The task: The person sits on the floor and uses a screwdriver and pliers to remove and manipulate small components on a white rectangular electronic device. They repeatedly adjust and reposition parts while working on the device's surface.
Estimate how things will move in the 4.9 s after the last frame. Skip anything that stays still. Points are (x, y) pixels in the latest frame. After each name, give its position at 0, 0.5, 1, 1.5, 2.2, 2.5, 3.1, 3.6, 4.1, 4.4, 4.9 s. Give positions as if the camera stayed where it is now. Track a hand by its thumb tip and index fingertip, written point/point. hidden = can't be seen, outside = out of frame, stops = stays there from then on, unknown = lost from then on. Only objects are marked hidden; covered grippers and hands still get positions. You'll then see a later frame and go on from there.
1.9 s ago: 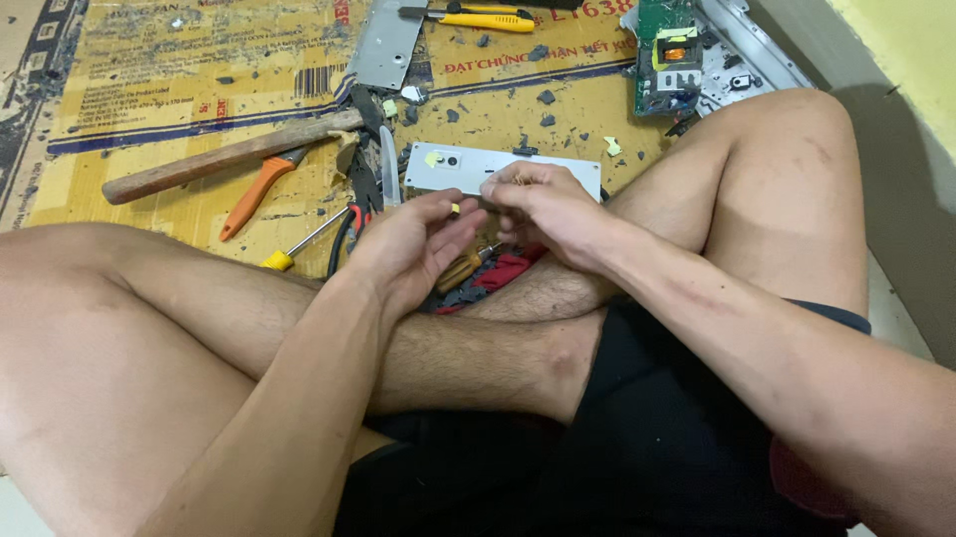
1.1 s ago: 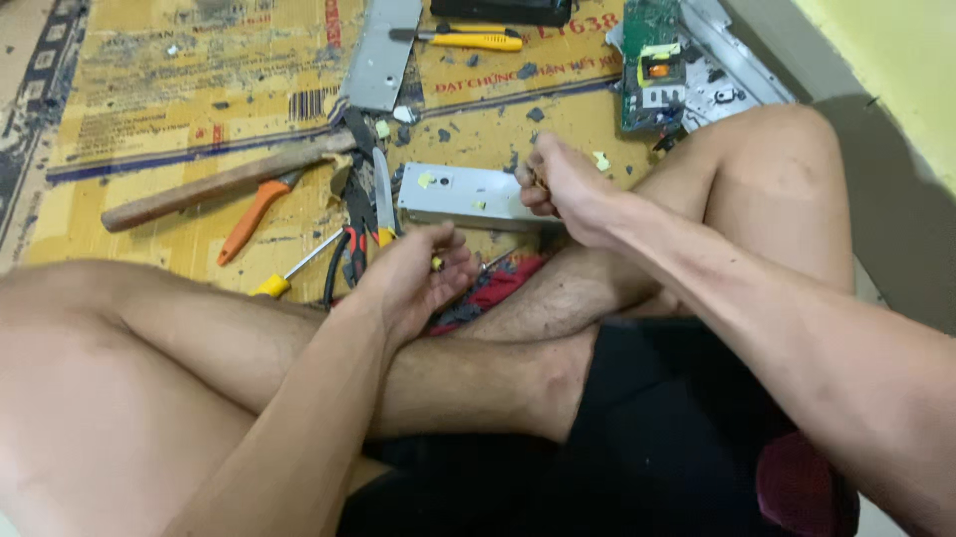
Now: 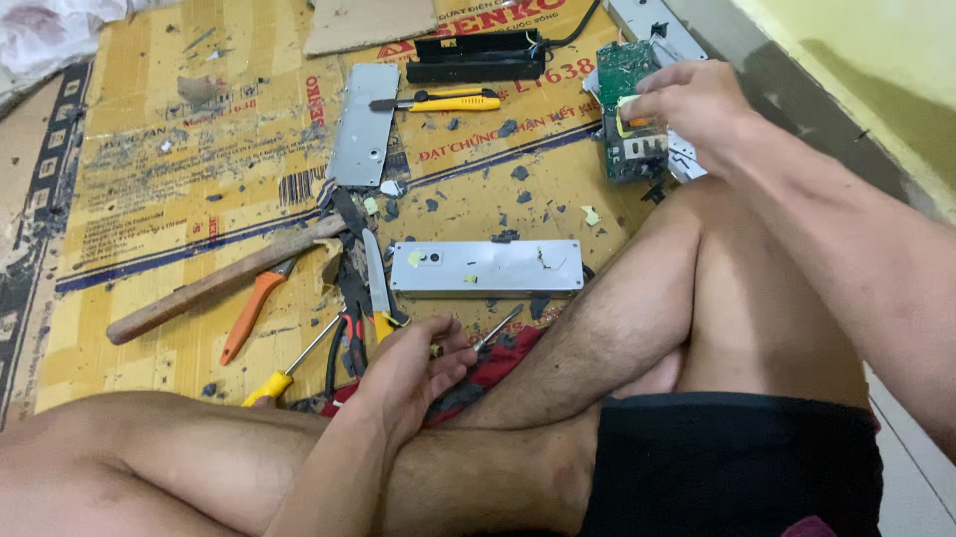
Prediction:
red and black pliers: (356, 306) (356, 306) (356, 306) (356, 306) (356, 306) (356, 306) (366, 303) (321, 281) (400, 291) (462, 302) (465, 308)
small yellow-taped coil: (436, 351) (432, 354) hidden hidden (467, 316) (470, 306) (469, 310) (485, 278) (499, 255) (499, 254) (497, 265)
yellow-handled knife: (379, 304) (379, 304) (379, 304) (379, 304) (379, 304) (379, 304) (403, 327) (369, 386) stops
left hand: (446, 323)/(458, 326) (443, 327)/(454, 328) (428, 351)/(446, 325) (441, 316)/(448, 327) (465, 317)/(461, 320) (375, 310)/(368, 308) (411, 322)/(398, 333) (377, 286)/(356, 294) (429, 358)/(435, 330) (448, 362)/(450, 333) (445, 372)/(450, 341)
right hand: (620, 112)/(638, 97) (727, 123)/(724, 114) (670, 114)/(689, 110) (697, 106)/(692, 104) (463, 332)/(463, 318) (474, 313)/(471, 301) (472, 315)/(469, 302) (486, 284)/(485, 275) (506, 256)/(500, 248) (503, 260)/(504, 251) (501, 272)/(505, 257)

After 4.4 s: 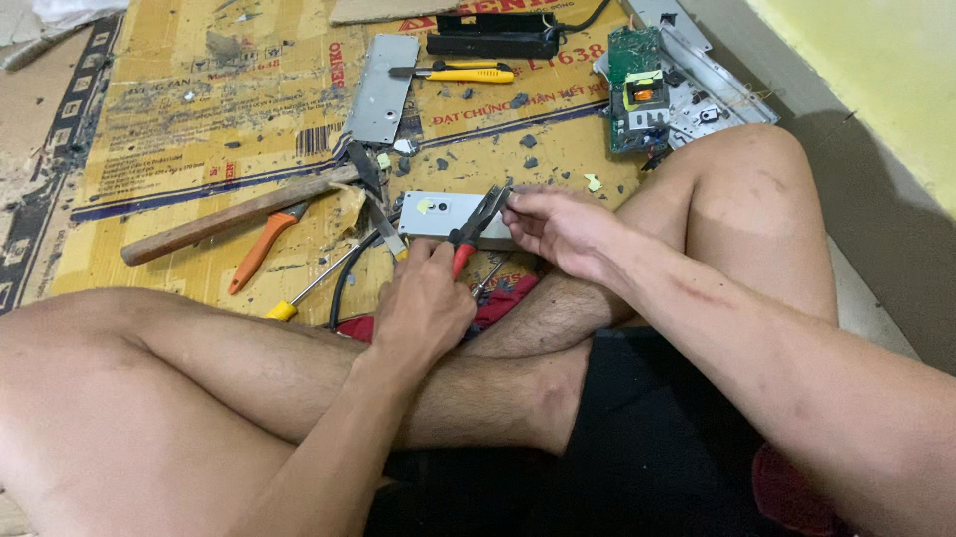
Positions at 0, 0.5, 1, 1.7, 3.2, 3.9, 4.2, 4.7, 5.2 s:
red and black pliers: (468, 239) (470, 242) (471, 244) (470, 247) (466, 252) (452, 238) (420, 202) (434, 210) (421, 207)
small yellow-taped coil: (506, 195) (504, 203) (501, 202) (508, 210) (499, 221) hidden hidden hidden hidden
left hand: (451, 291)/(454, 268) (449, 297)/(454, 273) (451, 297)/(454, 271) (450, 283)/(438, 258) (440, 292)/(433, 249) (455, 273)/(439, 256) (467, 249)/(474, 248) (485, 255)/(480, 260) (486, 229)/(456, 243)
right hand: (509, 201)/(511, 195) (507, 209)/(512, 197) (501, 210)/(505, 201) (495, 194)/(495, 211) (493, 221)/(492, 230) (475, 208)/(477, 216) (423, 321)/(447, 245) (441, 337)/(470, 266) (434, 293)/(449, 260)

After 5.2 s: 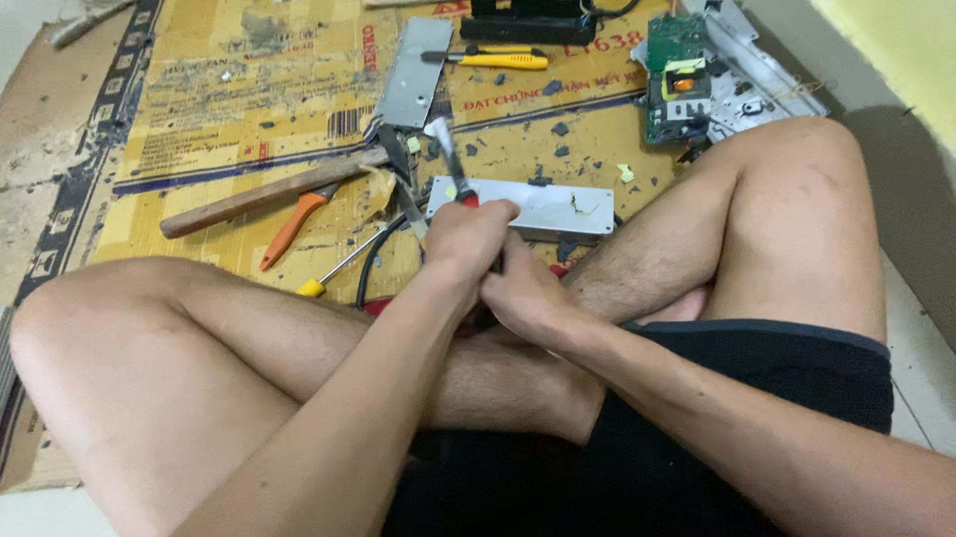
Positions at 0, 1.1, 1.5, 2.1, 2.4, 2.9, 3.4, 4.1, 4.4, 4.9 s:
red and black pliers: (463, 189) (459, 184) (497, 241) (476, 227) (474, 224) (495, 228) (494, 228) (499, 234) (499, 236) (495, 185)
left hand: (523, 216)/(490, 229) (456, 231)/(445, 220) (493, 289)/(465, 246) (455, 265)/(448, 239) (456, 264)/(447, 238) (468, 268)/(469, 242) (473, 265)/(463, 242) (479, 266)/(466, 239) (475, 262)/(464, 241) (505, 244)/(490, 223)
right hand: (466, 278)/(481, 246) (519, 185)/(500, 185) (516, 223)/(520, 242) (555, 182)/(550, 188) (551, 198)/(546, 188) (548, 205)/(545, 190) (548, 186)/(540, 201) (527, 211)/(522, 222) (526, 215)/(522, 226) (472, 325)/(447, 269)

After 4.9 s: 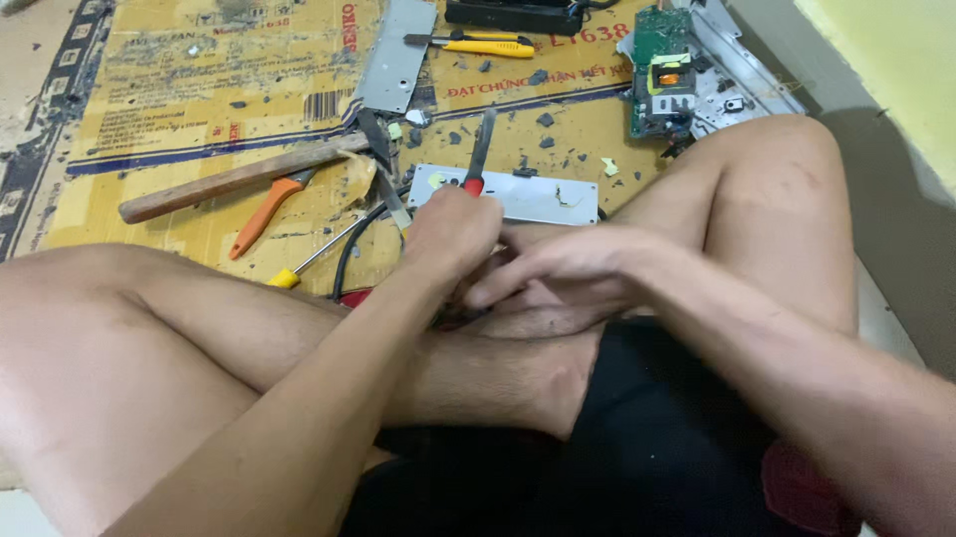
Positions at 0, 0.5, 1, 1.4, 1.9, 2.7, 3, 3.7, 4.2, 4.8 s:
red and black pliers: (475, 173) (503, 171) (460, 225) (443, 217) (363, 273) stops
small yellow-taped coil: hidden hidden hidden (505, 213) (486, 225) (481, 224) (475, 227) (479, 234) stops
left hand: (484, 235)/(469, 213) (501, 229)/(494, 214) (436, 259)/(431, 226) (424, 256)/(415, 227) (474, 245)/(485, 224) (475, 228)/(484, 228) (469, 226)/(478, 235) (481, 231)/(477, 235) (480, 238)/(479, 228) (482, 242)/(480, 235)
right hand: (450, 317)/(424, 259) (439, 308)/(437, 245) (495, 197)/(488, 211) (507, 201)/(505, 205) (488, 228)/(492, 222) (488, 226)/(484, 230) (486, 230)/(481, 236) (481, 236)/(477, 226) stops

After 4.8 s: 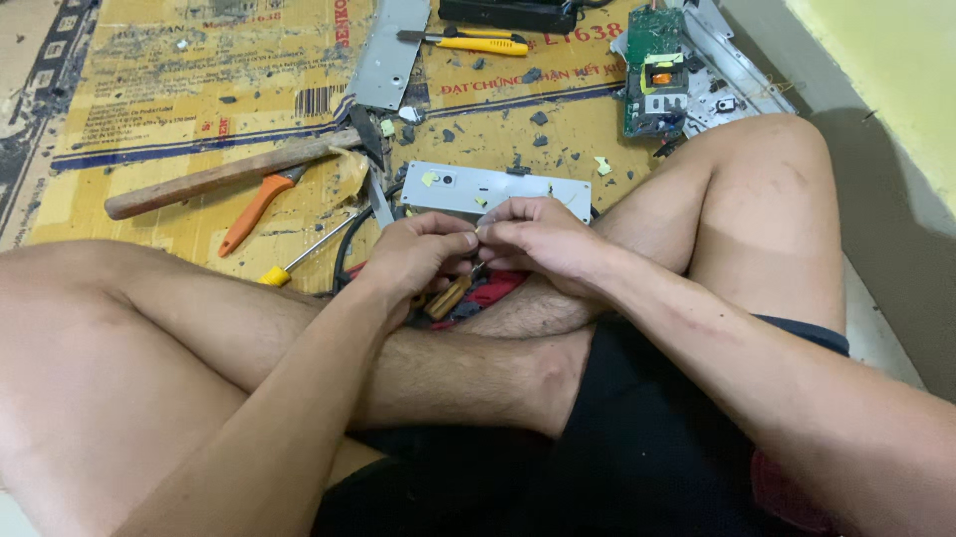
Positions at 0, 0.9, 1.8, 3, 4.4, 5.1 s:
small yellow-taped coil: (476, 231) hidden hidden (499, 213) (493, 207) (494, 208)
yellow and black utility cutter: (480, 42) (480, 42) (376, 229) (462, 343) (453, 334) (451, 332)
left hand: (475, 242)/(473, 234) (380, 161)/(356, 141) (366, 192)/(304, 174) (494, 234)/(503, 241) (484, 237)/(486, 210) (481, 238)/(486, 212)
right hand: (475, 233)/(477, 228) (432, 227)/(433, 223) (441, 216)/(441, 211) (499, 212)/(495, 201) stops

